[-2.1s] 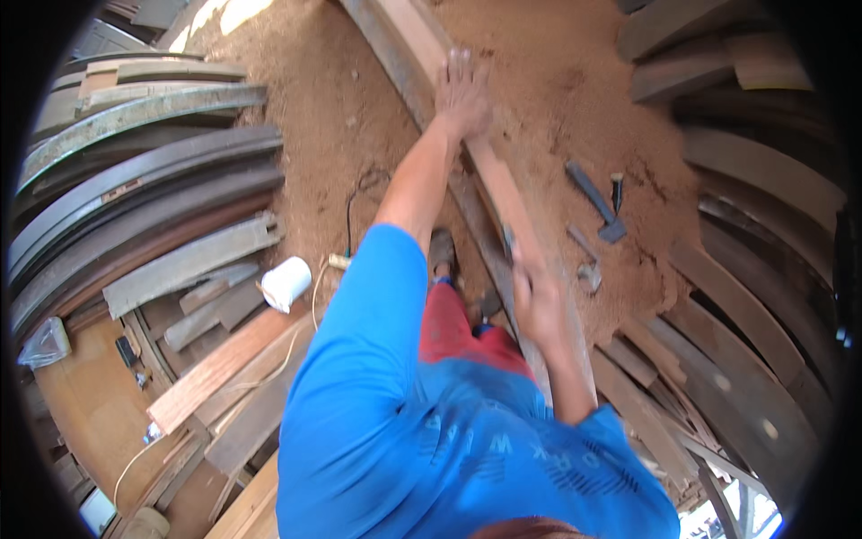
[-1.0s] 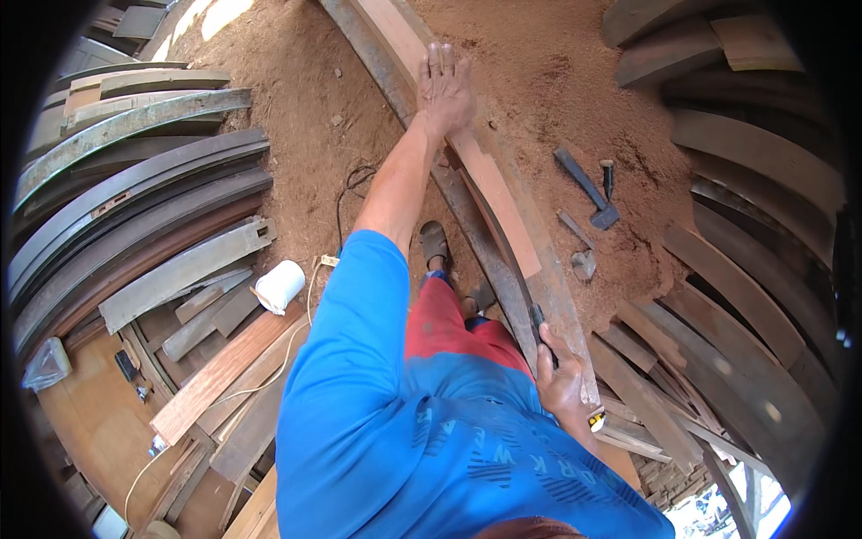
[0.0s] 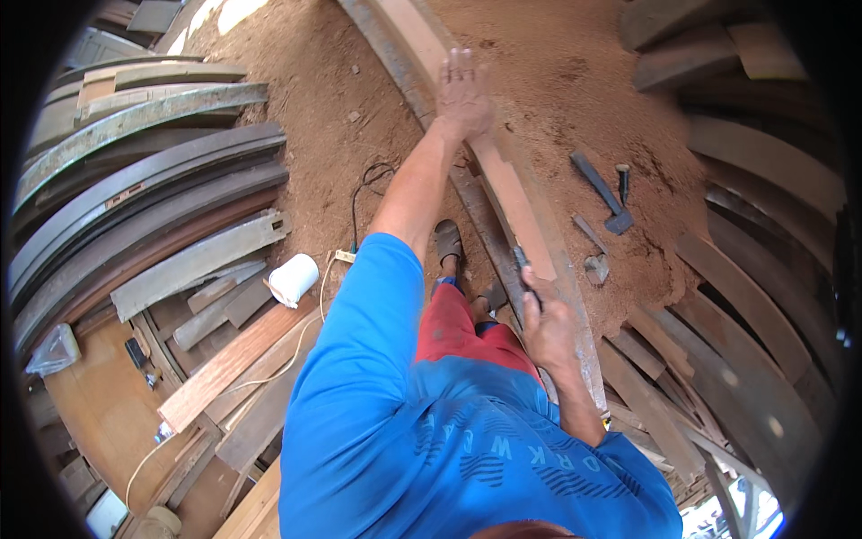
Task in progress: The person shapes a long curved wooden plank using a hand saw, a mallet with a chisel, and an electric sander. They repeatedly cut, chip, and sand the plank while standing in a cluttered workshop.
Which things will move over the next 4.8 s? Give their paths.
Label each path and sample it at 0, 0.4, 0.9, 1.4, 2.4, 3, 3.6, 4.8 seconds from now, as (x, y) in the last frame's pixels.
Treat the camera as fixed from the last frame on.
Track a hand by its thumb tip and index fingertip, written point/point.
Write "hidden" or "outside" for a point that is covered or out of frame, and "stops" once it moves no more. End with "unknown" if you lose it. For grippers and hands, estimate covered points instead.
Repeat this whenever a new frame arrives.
hand saw with dark handle: (500, 216) (543, 225) (573, 223) (519, 240) (613, 302) (563, 94) (513, 87) (513, 87)
dark wooden mallet: (605, 197) (605, 197) (605, 197) (605, 197) (605, 197) (605, 197) (605, 197) (633, 341)
long pale wooden plank: (470, 124) (470, 124) (470, 124) (470, 124) (449, 87) (434, 81) (404, 54) (432, 66)
left hand: (484, 92)/(482, 60) (470, 71)/(448, 51) (490, 164)/(465, 154) (427, 172)/(402, 166) (488, 114)/(463, 82) (449, 205)/(451, 171) (438, 123)/(458, 114) (436, 123)/(471, 107)
right hand: (530, 295)/(527, 273) (607, 325)/(607, 300) (615, 327)/(619, 300) (562, 322)/(561, 294) (671, 372)/(669, 343) (606, 140)/(605, 135) (576, 193)/(568, 205) (555, 328)/(561, 330)

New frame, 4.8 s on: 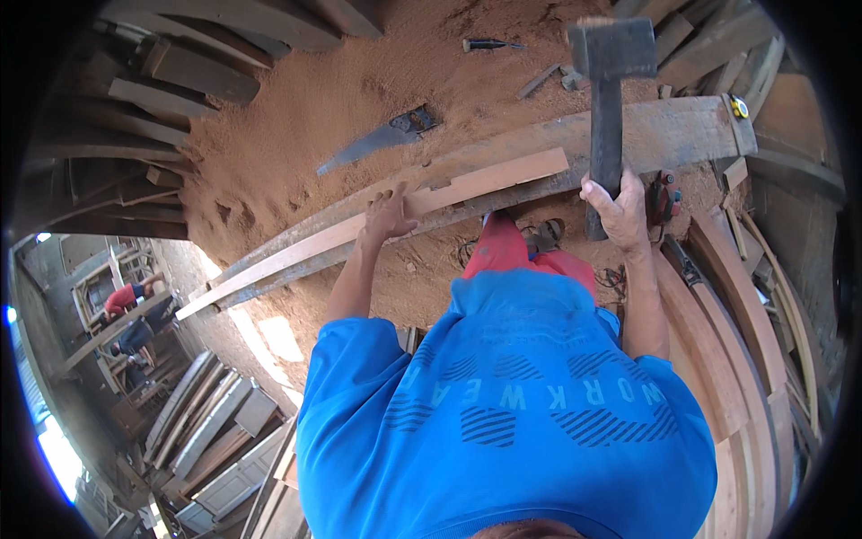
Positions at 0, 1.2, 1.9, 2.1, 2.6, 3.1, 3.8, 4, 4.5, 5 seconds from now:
dark wooden mallet: (607, 101) (551, 208) (552, 197) (548, 201) (536, 339) (498, 379) (499, 384) (501, 391) (506, 394) (507, 321)
chisel with dark handle: (490, 44) (493, 42) (493, 67) (492, 59) (568, 238) (517, 246) (512, 250) stops
long pale wooden plank: (364, 224) (408, 209) stops
left hand: (414, 222)/(403, 190) (475, 70)/(480, 52) (503, 85)/(504, 73) (503, 76)/(504, 58) (565, 255)/(570, 242) (514, 262)/(527, 253) (508, 263)/(514, 253) (511, 265)/(515, 256) (511, 269)/(515, 258) (502, 263)/(509, 257)
right hand: (585, 181)/(593, 169) (532, 193)/(546, 199) (530, 183)/(542, 194) (530, 186)/(542, 197) (534, 328)/(530, 321) (508, 374)/(506, 368) (508, 380)/(508, 374) (508, 387)/(508, 381) (514, 387)/(512, 381) (504, 313)/(503, 316)

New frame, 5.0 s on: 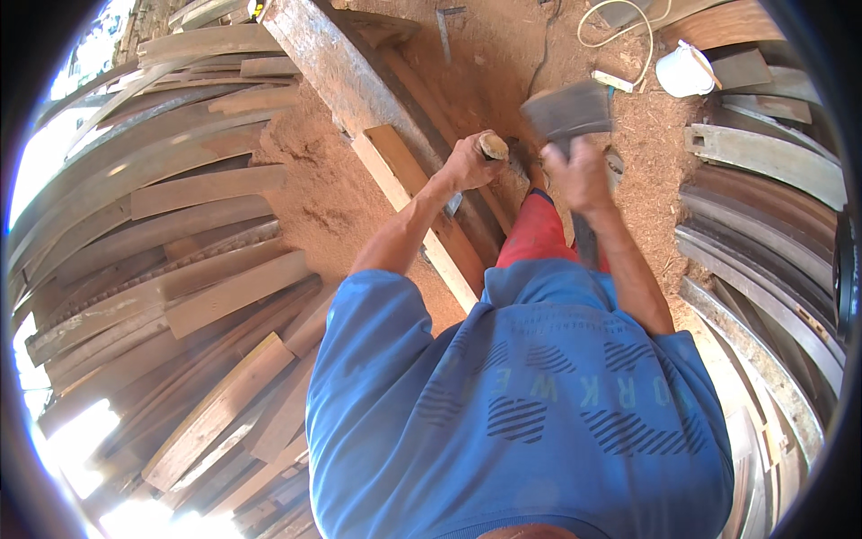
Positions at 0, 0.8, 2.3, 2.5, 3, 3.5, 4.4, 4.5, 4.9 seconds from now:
dark wooden mallet: (572, 146) (559, 153) (530, 167) (567, 145) (556, 172) (612, 168) (492, 212) (492, 213) (505, 177)
chisel with dark handle: (478, 164) (463, 167) (461, 181) (475, 177) (457, 198) (419, 251) (442, 240) stops
left hand: (504, 161)/(498, 152) (495, 159)/(482, 157) (493, 169)/(480, 163) (502, 175)/(490, 167) (490, 190)/(482, 181) (437, 246)/(397, 226) (458, 236)/(431, 228) stops
right hand: (555, 154)/(567, 151) (538, 170)/(548, 157) (520, 172)/(529, 158) (537, 158)/(548, 150) (541, 184)/(553, 172) (588, 170)/(593, 173) (478, 224)/(473, 207) (470, 227)/(463, 212) (483, 192)/(485, 179)

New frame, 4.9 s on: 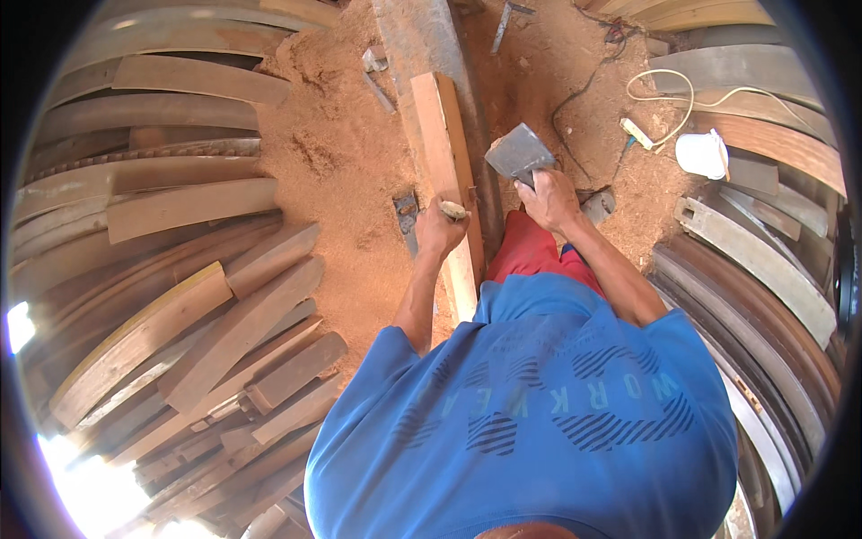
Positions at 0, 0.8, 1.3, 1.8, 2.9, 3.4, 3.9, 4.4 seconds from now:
dark wooden mallet: (533, 179) (566, 163) (552, 151) (398, 90) (376, 101) stops
chisel with dark handle: (450, 214) (453, 213) (461, 210) (425, 207) (356, 131) (370, 119) stops
long pale wooden plank: (461, 267) (461, 267) (461, 267) (461, 267) (489, 281) (495, 257) (475, 261) (479, 263)
left hand: (468, 215)/(443, 199) (471, 215)/(447, 203) (478, 213)/(460, 209) (424, 210)/(417, 190) (483, 214)/(495, 219) (496, 213)/(512, 213) (478, 236)/(491, 227) (482, 235)/(495, 230)
right hand: (521, 185)/(524, 174) (552, 171)/(561, 165) (530, 171)/(540, 174) (348, 107)/(361, 113) (396, 154)/(395, 149) (399, 70)/(380, 74) (395, 54)/(376, 59) (400, 31)/(403, 26)

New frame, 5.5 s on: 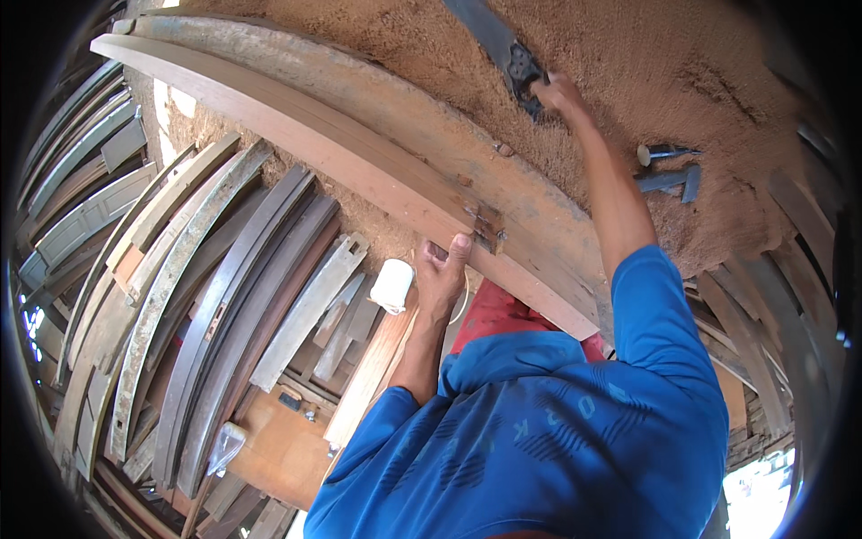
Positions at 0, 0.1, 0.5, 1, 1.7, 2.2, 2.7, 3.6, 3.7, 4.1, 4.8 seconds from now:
hand saw with dark handle: (493, 34) (496, 45) (490, 156) (405, 397) (496, 370) (502, 352) (500, 346) (518, 355) (517, 346) (517, 338) (530, 359)
long pale wooden plank: (377, 168) (361, 176) (416, 314) stops
small wooden wedge: (436, 251) (438, 249) hidden hidden (463, 208) (472, 208) (472, 202) (472, 204) (474, 204) (468, 201) (465, 197)
left hand: (462, 233)/(453, 226) (466, 231)/(460, 222) (461, 219)/(452, 193) (439, 249)/(441, 240) (471, 211)/(462, 195) (478, 205)/(475, 201) (480, 203)/(477, 201) (478, 203)/(476, 201) (478, 201)/(475, 199) (476, 201)/(473, 198) (466, 192)/(464, 188)
right hand: (534, 84)/(545, 80) (538, 91)/(546, 93) (586, 254)/(593, 215) (526, 438)/(545, 380) (565, 385)/(556, 365) (567, 368)/(559, 350) (562, 364)/(554, 347) (578, 371)/(571, 356) (573, 363)/(567, 348) (578, 362)/(569, 349) (579, 373)/(575, 358)

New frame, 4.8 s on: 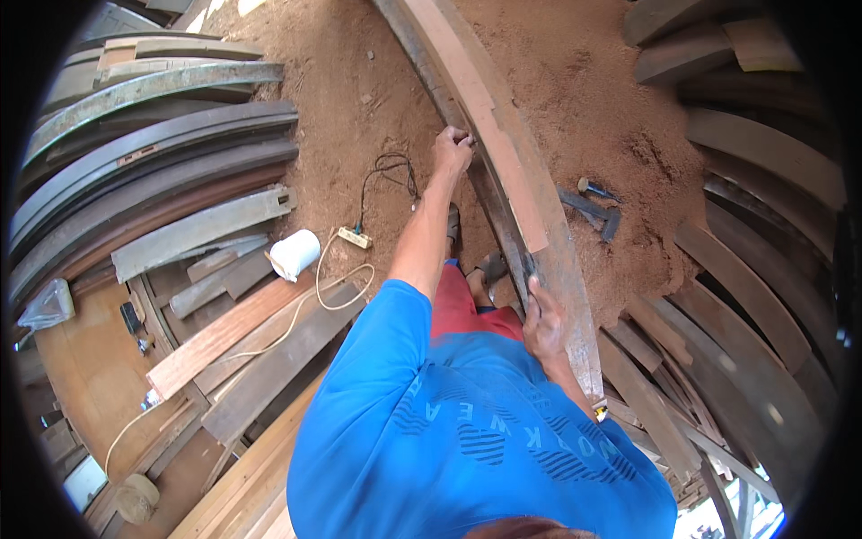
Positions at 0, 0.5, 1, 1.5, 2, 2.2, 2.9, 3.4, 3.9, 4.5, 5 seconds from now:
hand saw with dark handle: (508, 216) (507, 203) (497, 172) (493, 160) (491, 158) (510, 212) (493, 157) (655, 182) (572, 156) (501, 193) (494, 171)
left hand: (467, 132)/(465, 132) (471, 138)/(468, 139) (471, 142)/(467, 142) (477, 139)/(473, 140) (471, 148)/(467, 148) (471, 139)/(468, 139) (475, 136)/(473, 138) (476, 119)/(478, 143) (476, 134)/(470, 146) (473, 100)/(450, 69) (481, 117)/(468, 64)
right hand: (529, 284)/(529, 262) (525, 271)/(523, 249) (518, 242)/(516, 224) (517, 216)/(516, 195) (513, 222)/(513, 202) (535, 293)/(535, 272) (518, 224)/(517, 204) (652, 250)/(658, 233) (603, 261)/(610, 240) (535, 272)/(534, 254) (520, 242)/(518, 225)

